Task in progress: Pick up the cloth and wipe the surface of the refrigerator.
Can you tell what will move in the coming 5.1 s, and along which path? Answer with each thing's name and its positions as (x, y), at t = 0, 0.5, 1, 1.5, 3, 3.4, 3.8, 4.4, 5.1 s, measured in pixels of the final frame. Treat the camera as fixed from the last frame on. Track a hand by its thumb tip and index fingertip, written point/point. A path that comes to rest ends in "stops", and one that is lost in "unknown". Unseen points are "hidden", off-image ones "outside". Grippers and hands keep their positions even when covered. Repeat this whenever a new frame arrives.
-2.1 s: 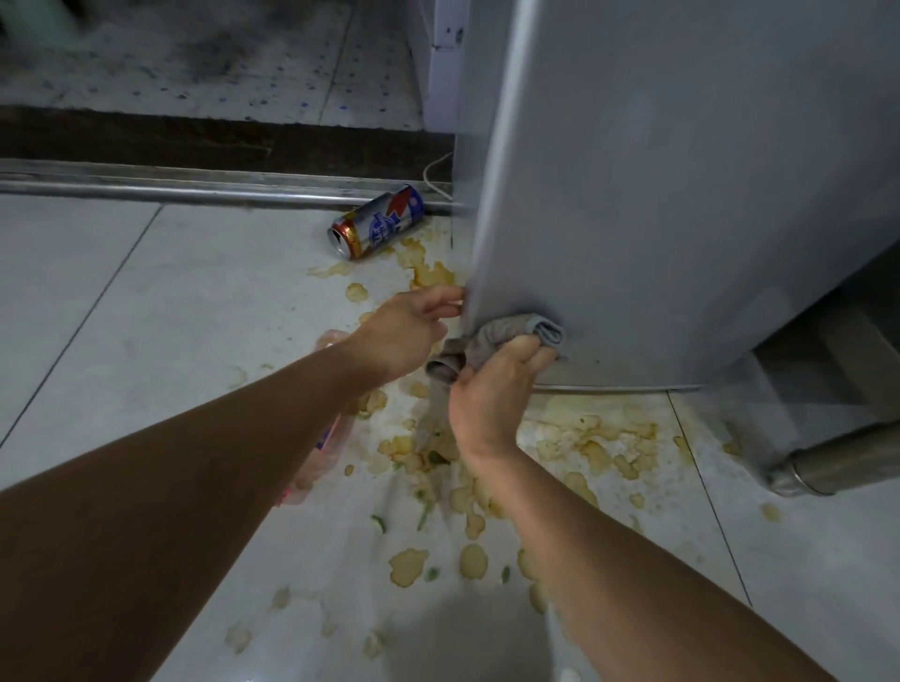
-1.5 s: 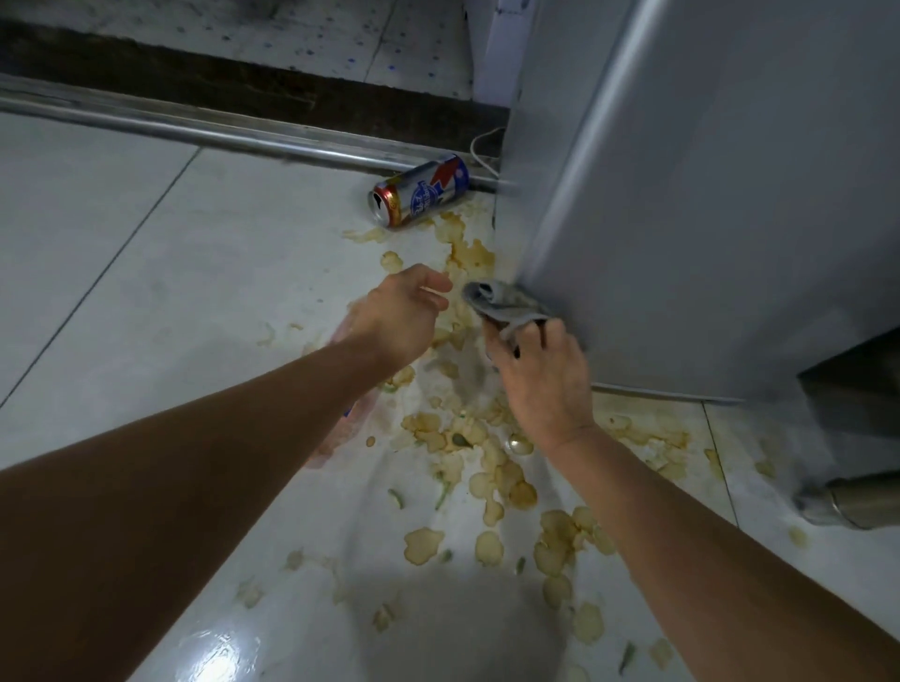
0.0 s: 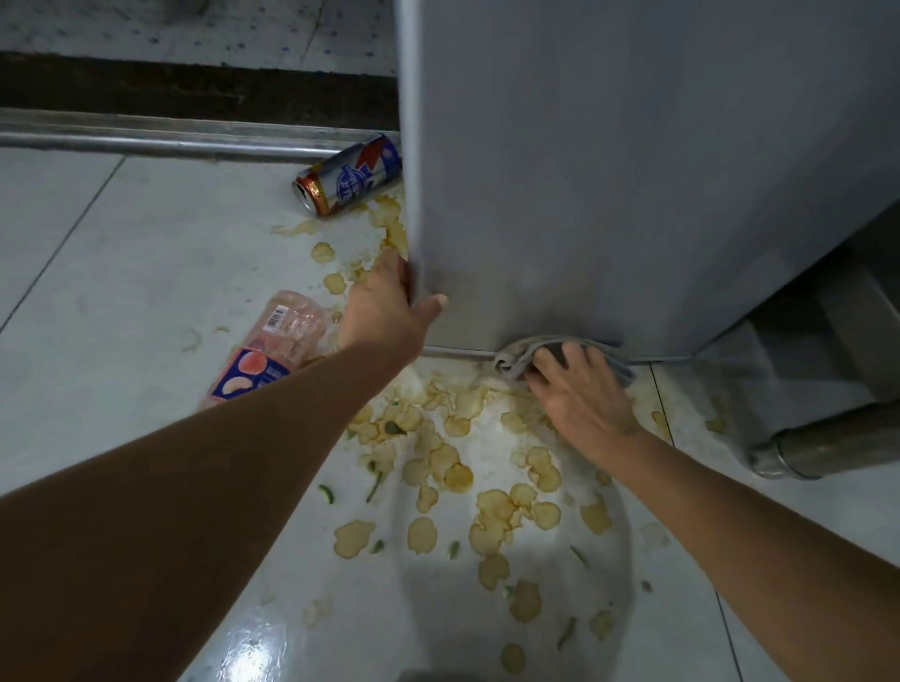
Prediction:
gray cloth: (555, 353) (514, 351) (652, 357) (728, 365) (873, 171) outside outside outside hidden
left hand: (442, 290)/(412, 279) (441, 290)/(411, 280) (440, 289)/(409, 276) (499, 337)/(480, 322) outside outside unknown
right hand: (553, 390)/(541, 375) (528, 386)/(508, 367) (679, 396)/(652, 367) (715, 401)/(715, 364) outside outside unknown

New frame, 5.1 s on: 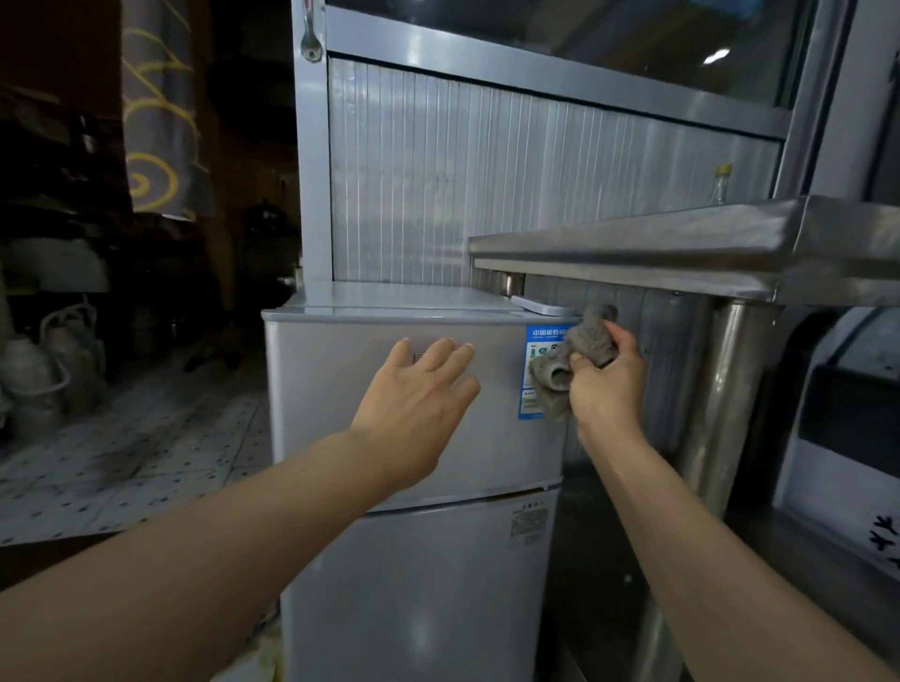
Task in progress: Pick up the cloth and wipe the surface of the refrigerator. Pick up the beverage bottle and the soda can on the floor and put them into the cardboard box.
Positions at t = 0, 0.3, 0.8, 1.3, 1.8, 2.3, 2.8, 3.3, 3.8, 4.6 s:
gray cloth: (572, 357) (508, 342) (437, 268) (375, 291) (383, 287) stops
left hand: (439, 418)/(474, 368) (401, 396)/(422, 334) (328, 277)/(316, 217) (258, 223)/(273, 186) (143, 6)/(150, 10) outside outside (1, 277)/(51, 290) (80, 405)/(118, 407) (207, 634)/(224, 599)
right hand: (573, 354)/(593, 318) (500, 329)/(513, 284) (413, 224)/(405, 177) (341, 239)/(356, 231) (253, 80)/(298, 125) outside/(96, 108) outside/(38, 186) (78, 279)/(163, 295) (91, 403)/(157, 416) (136, 681)/(196, 675)

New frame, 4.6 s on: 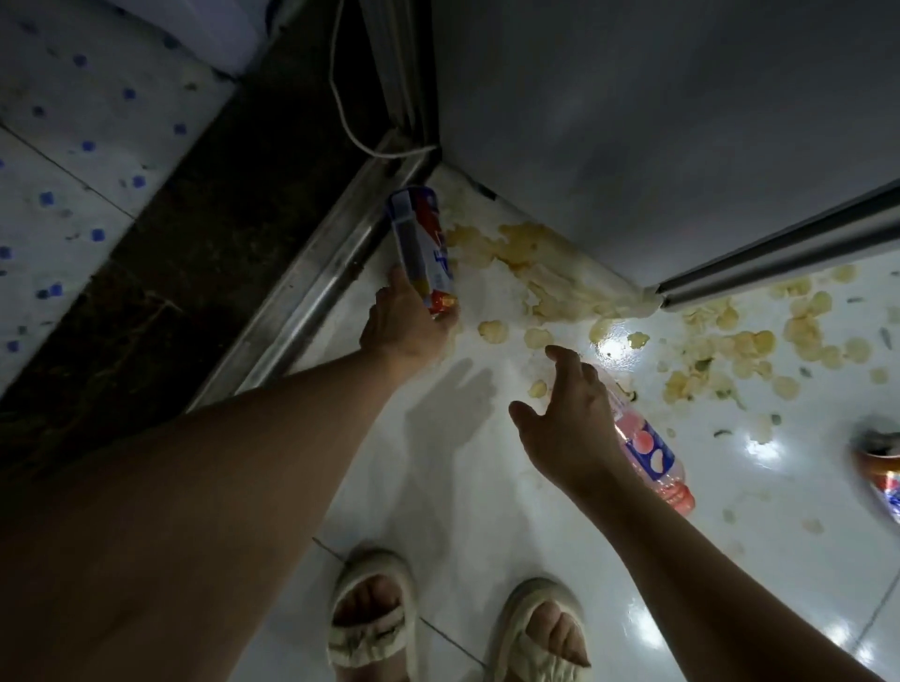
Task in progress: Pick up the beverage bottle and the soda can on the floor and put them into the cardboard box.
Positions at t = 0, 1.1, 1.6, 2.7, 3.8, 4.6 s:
intact blue and silver can: (423, 250) (506, 358) (514, 394) hidden hidden hidden
pink plastic bottle: (641, 444) (610, 422) (676, 448) hidden hidden hidden
left hand: (458, 307)/(401, 267) (534, 426)/(482, 369) (554, 491)/(479, 409) unknown
right hand: (510, 402)/(548, 341) (610, 469)/(658, 412) (643, 511)/(716, 464) unknown

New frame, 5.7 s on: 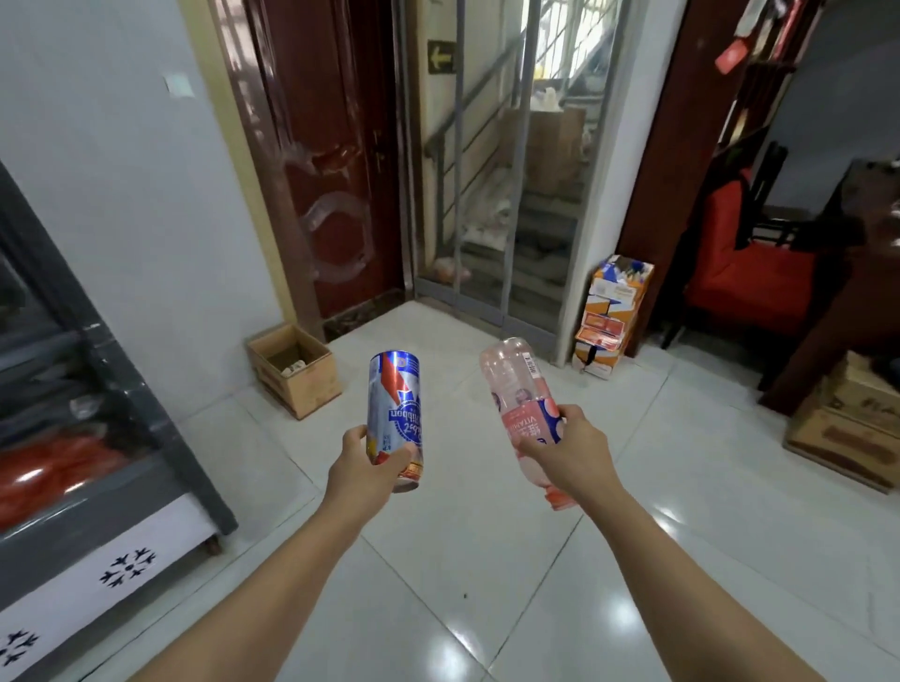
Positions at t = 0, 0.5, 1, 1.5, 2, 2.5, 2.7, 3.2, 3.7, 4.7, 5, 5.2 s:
intact blue and silver can: (395, 418) (408, 303) (425, 234) (421, 206) (373, 200) (328, 202) (318, 209) (284, 239) (273, 272) (297, 381) (301, 386) (308, 384)
pink plastic bottle: (529, 418) (488, 297) (478, 227) (465, 194) (410, 185) (350, 182) (331, 186) (283, 219) (264, 261) (292, 369) (294, 377) (300, 379)
left hand: (410, 441)/(371, 423) (425, 305)/(396, 303) (439, 231)/(415, 233) (437, 201)/(418, 206) (388, 194)/(373, 201) (342, 193)/(329, 203) (332, 199)/(319, 210) (294, 225)/(288, 239) (277, 255)/(277, 269) (300, 367)/(302, 378) (302, 373)/(304, 386) (301, 366)/(302, 378)
right hand: (511, 434)/(550, 408) (481, 301)/(501, 289) (473, 228)/(487, 222) (464, 195)/(471, 189) (410, 187)/(414, 181) (354, 184)/(351, 182) (336, 186)/(331, 186) (289, 216)/(281, 217) (270, 254)/(257, 257) (294, 364)/(286, 366) (296, 371)/(290, 372) (297, 362)/(288, 365)

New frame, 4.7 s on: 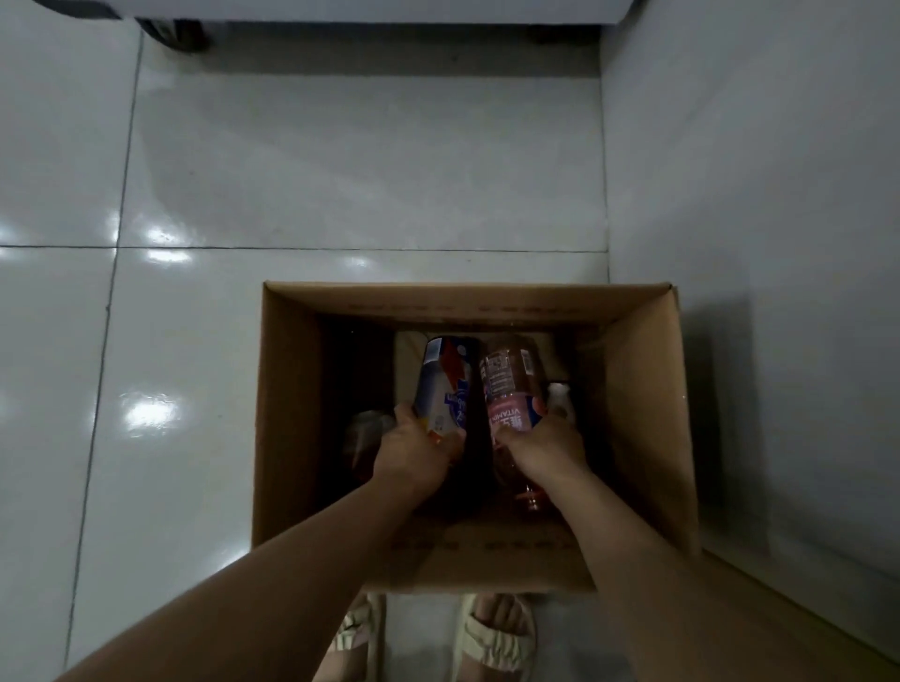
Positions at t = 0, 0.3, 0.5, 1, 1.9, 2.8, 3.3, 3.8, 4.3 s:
intact blue and silver can: (446, 392) (448, 400) (434, 422) (434, 422) (434, 422) hidden hidden hidden hidden
pink plastic bottle: (515, 412) (506, 407) (480, 416) (480, 416) (480, 416) hidden hidden hidden hidden
left hand: (455, 426)/(415, 404) (455, 425)/(412, 397) (454, 430)/(413, 401) (357, 401)/(272, 299) unknown
right hand: (496, 422)/(543, 402) (491, 417)/(534, 407) (492, 435)/(540, 412) (483, 488)/(577, 397) unknown

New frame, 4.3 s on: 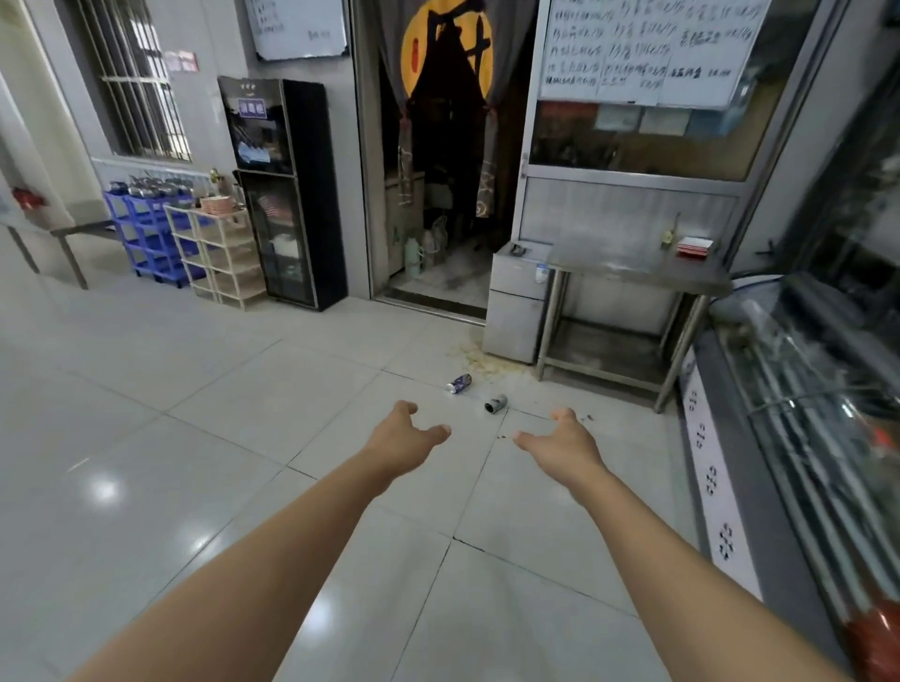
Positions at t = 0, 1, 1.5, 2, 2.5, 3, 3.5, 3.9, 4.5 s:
white and green porridge can: (495, 404) (495, 404) (495, 404) (495, 404) (495, 404) (495, 404) (495, 404) (487, 395) (481, 383)
left hand: (447, 421)/(415, 404) (448, 273)/(438, 275) (458, 258)/(452, 260) (474, 255)/(469, 259) (485, 284)/(482, 288) (485, 346)/(483, 346) (476, 384)/(474, 383) (461, 382)/(456, 376) (459, 382)/(453, 376)
right hand: (514, 430)/(549, 411) (480, 278)/(502, 280) (481, 263)/(502, 267) (492, 259)/(508, 265) (496, 289)/(509, 296) (493, 352)/(504, 359) (487, 396)/(503, 404) (478, 396)/(489, 400) (473, 383)/(483, 387)

